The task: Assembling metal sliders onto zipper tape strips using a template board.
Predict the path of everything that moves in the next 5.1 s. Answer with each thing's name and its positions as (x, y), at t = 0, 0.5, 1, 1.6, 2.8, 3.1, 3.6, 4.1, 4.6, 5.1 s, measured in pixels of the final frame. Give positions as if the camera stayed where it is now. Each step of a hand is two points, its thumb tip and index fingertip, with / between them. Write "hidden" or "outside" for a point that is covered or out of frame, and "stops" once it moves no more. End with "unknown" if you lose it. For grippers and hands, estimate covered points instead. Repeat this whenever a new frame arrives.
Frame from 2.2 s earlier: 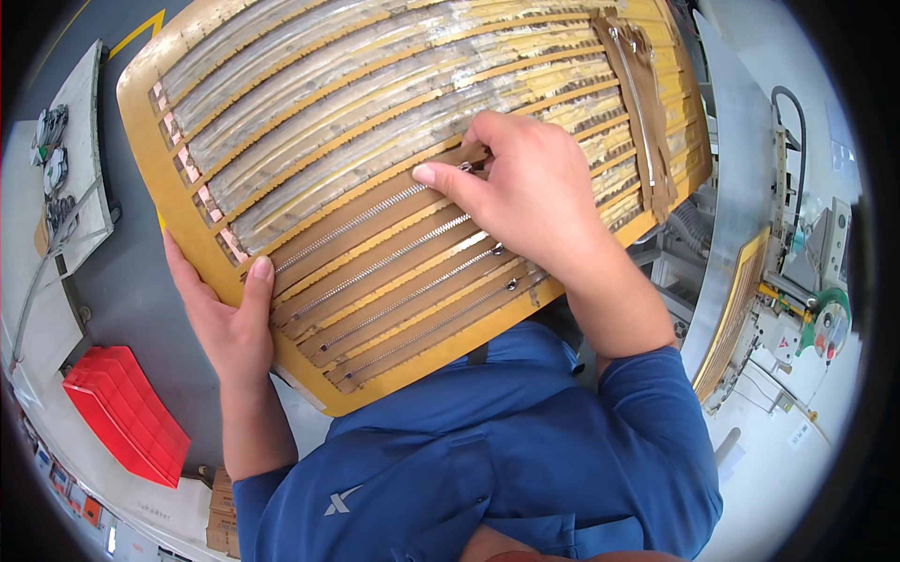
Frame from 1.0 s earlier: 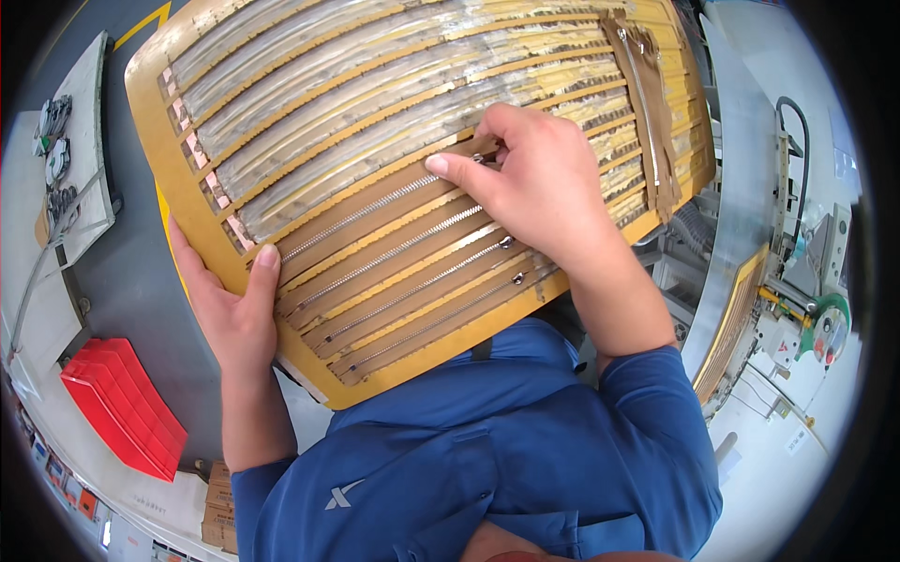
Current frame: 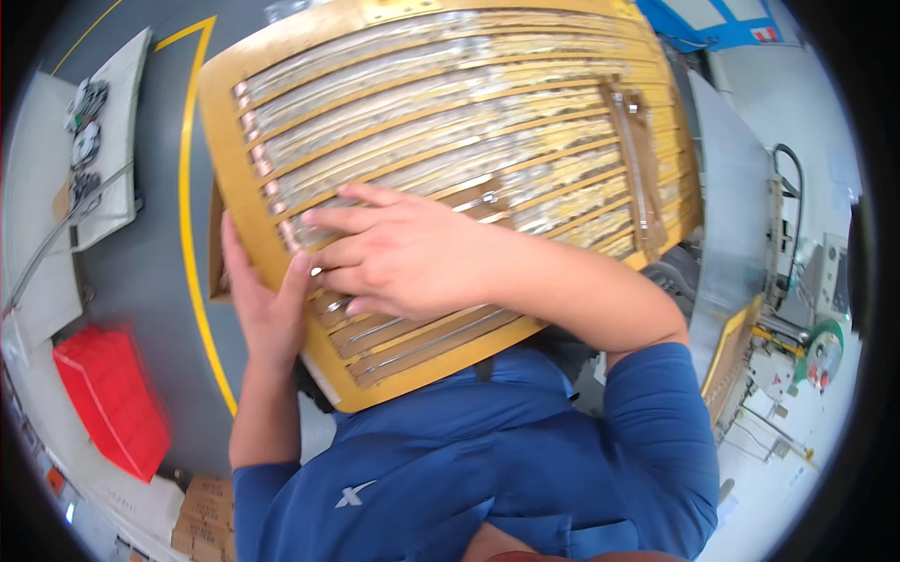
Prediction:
brown zipper with metal teeth: (453, 209) (417, 228) (389, 249) stops
brown zipper with metal teeth: hidden hidden hidden (632, 164) (319, 236) (319, 230) (323, 240) (320, 236) (391, 202) (392, 201)
left hand: (301, 256)/(235, 210) (313, 261)/(235, 208) (301, 263)/(228, 205) (312, 266)/(234, 204) (284, 251)/(270, 246) (287, 232)/(237, 193) (303, 231)/(252, 186) (306, 226)/(256, 182) (297, 229)/(248, 185) (291, 230)/(244, 186)
right hand: (361, 309)/(327, 278) (499, 239)/(485, 215) (521, 211)/(521, 195) (641, 176)/(639, 157) (329, 228)/(349, 219) (330, 221)/(356, 210) (326, 225)/(352, 214) (332, 225)/(362, 212) (445, 177)/(486, 171) (441, 174)/(485, 166)

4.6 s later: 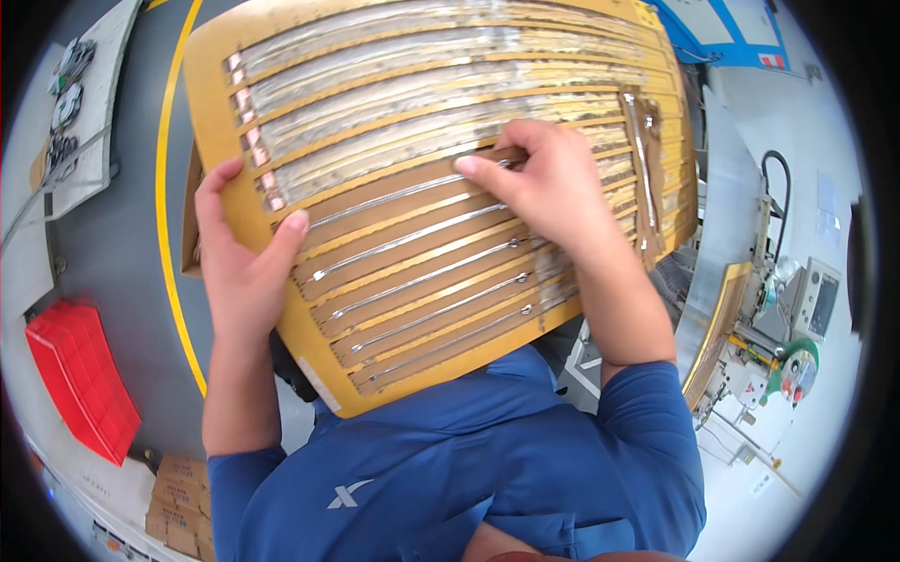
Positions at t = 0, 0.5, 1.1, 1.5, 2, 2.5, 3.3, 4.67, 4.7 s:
brown zipper with metal teeth: (405, 192) (405, 191) (472, 165) (409, 189) (387, 199) stops
brown zipper with metal teeth: hidden hidden hidden hidden hidden (637, 170) (413, 99) (313, 175) (313, 174)
left hand: (296, 215)/(242, 162) (289, 216)/(237, 163) (294, 217)/(238, 170) (296, 217)/(243, 164) (275, 219)/(232, 170) (272, 219)/(225, 172) (295, 214)/(251, 164) (289, 175)/(249, 139) (289, 176)/(248, 140)
right hand: (464, 169)/(503, 166) (459, 166)/(502, 161) (371, 273)/(342, 225) (503, 204)/(492, 173) (603, 159)/(613, 157) (654, 199)/(653, 179) (413, 117)/(427, 115) (328, 164)/(338, 135) (328, 165)/(338, 135)

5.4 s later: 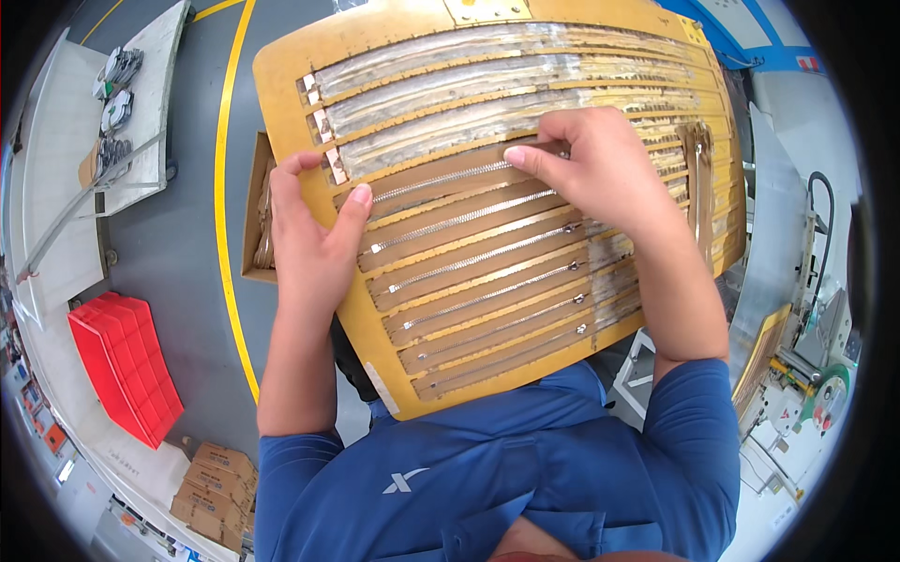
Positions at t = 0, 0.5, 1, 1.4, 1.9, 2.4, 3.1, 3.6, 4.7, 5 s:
brown zipper with metal teeth: (453, 176) (447, 177) (447, 176) (392, 193) (451, 175) (457, 170) (462, 167) (453, 175) (428, 182) (432, 182)
left hand: (362, 190)/(317, 159) (346, 194)/(307, 163) (348, 195)/(307, 165) (350, 194)/(307, 163) (358, 198)/(307, 162) (426, 290)/(385, 200) (436, 292)/(385, 198) (433, 301)/(377, 205) (451, 299)/(390, 201) (444, 298)/(378, 204)
right hand: (510, 159)/(546, 160) (502, 159)/(547, 155) (514, 162)/(557, 145) (448, 243)/(424, 196) (567, 179)/(558, 159) (538, 154)/(547, 143) (530, 138)/(557, 123) (523, 149)/(546, 128) (480, 216)/(458, 181) (486, 213)/(460, 182)

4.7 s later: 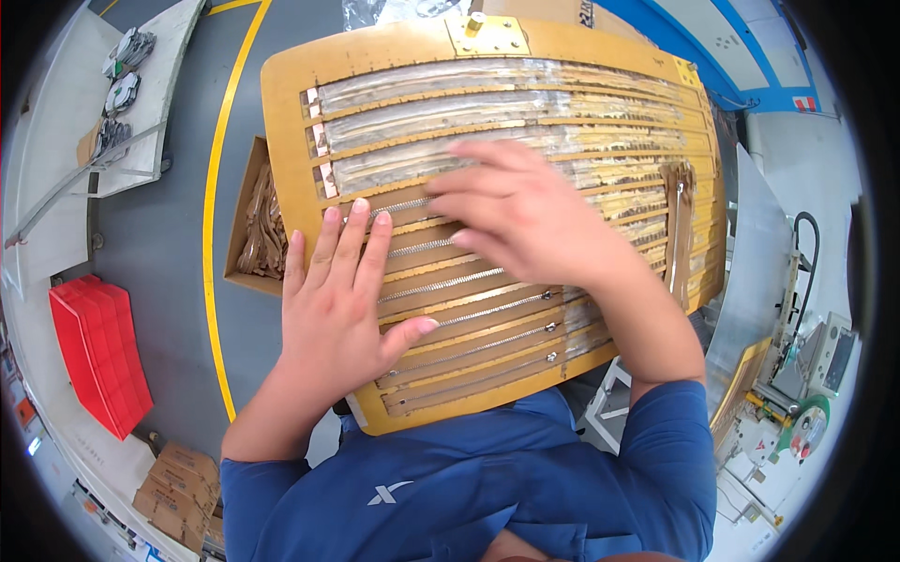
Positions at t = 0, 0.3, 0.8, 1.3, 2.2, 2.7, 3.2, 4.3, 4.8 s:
brown zipper with metal teeth: hidden hidden hidden (667, 236) (612, 198) (350, 172) (354, 176) (433, 163) (434, 160)
left hand: (428, 319)/(377, 219) (421, 317)/(365, 221) (362, 317)/(326, 230) (296, 209)/(238, 166) (342, 211)/(277, 148) (305, 146)/(282, 116) (335, 164)/(279, 115) (328, 174)/(270, 116) (329, 175)/(273, 114)
right hand: (461, 240)/(443, 205) (467, 238)/(445, 206) (548, 214)/(534, 189) (657, 281)/(673, 281) (599, 189)/(605, 176) (363, 162)/(387, 154) (368, 168)/(392, 158) (481, 145)/(526, 153) (476, 147)/(523, 149)

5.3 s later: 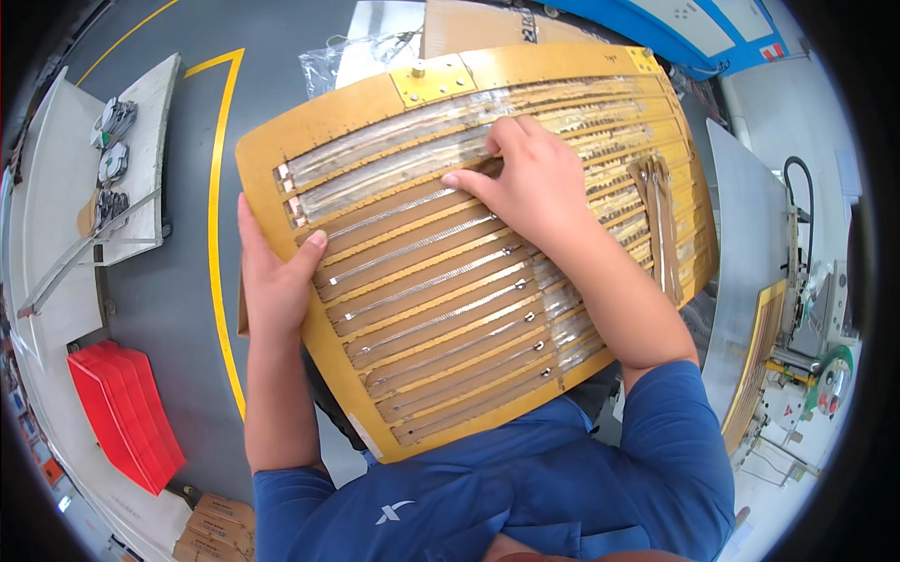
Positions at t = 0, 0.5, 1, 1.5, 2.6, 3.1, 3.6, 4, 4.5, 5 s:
brown zipper with metal teeth: (399, 209) (465, 182) (404, 211) stops
brown zipper with metal teeth: hidden hidden hidden hidden (637, 246) (468, 169) (329, 191) (322, 199) (374, 177) (390, 176)
left hand: (316, 234)/(254, 189) (305, 232)/(248, 193) (324, 233)/(263, 181) (301, 238)/(248, 186) (319, 233)/(263, 180) (326, 229)/(260, 181) (295, 183)/(261, 158) (298, 192)/(257, 156) (319, 196)/(266, 150) (307, 200)/(260, 153)
right hand: (454, 185)/(491, 162) (357, 286)/(327, 252) (497, 209)/(487, 190) (610, 204)/(624, 193) (637, 276)/(628, 258) (436, 160)/(460, 155) (332, 189)/(356, 173) (328, 198)/(358, 179) (388, 167)/(430, 156) (430, 158)/(481, 152)

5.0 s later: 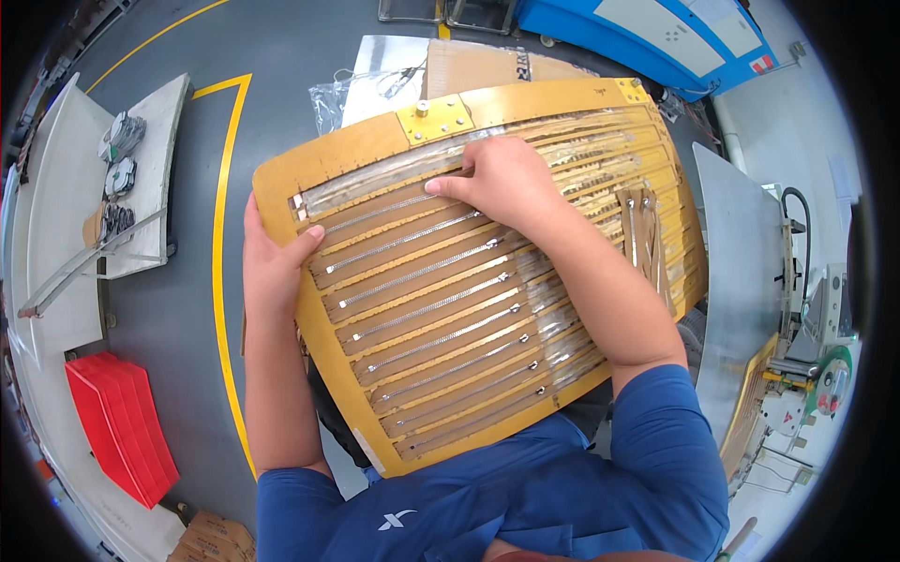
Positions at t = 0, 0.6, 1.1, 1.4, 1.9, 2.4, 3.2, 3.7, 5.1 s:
brown zipper with metal teeth: (394, 208) (395, 208) (333, 231) (393, 208) (390, 206) (390, 205) (392, 206) (393, 205) (376, 204)
left hand: (317, 228)/(272, 182) (318, 230)/(274, 182) (314, 233)/(272, 184) (316, 229)/(277, 181) (314, 228)/(275, 180) (318, 226)/(272, 181) (321, 227)/(278, 179) (320, 227)/(274, 179) (300, 221)/(271, 179)
right hand: (431, 191)/(478, 185) (430, 192)/(477, 184) (372, 276)/(352, 239) (462, 223)/(452, 198) (496, 199)/(484, 184) (484, 181)/(488, 170) (476, 184)/(479, 170) (479, 179)/(488, 157) (635, 301)/(628, 292)

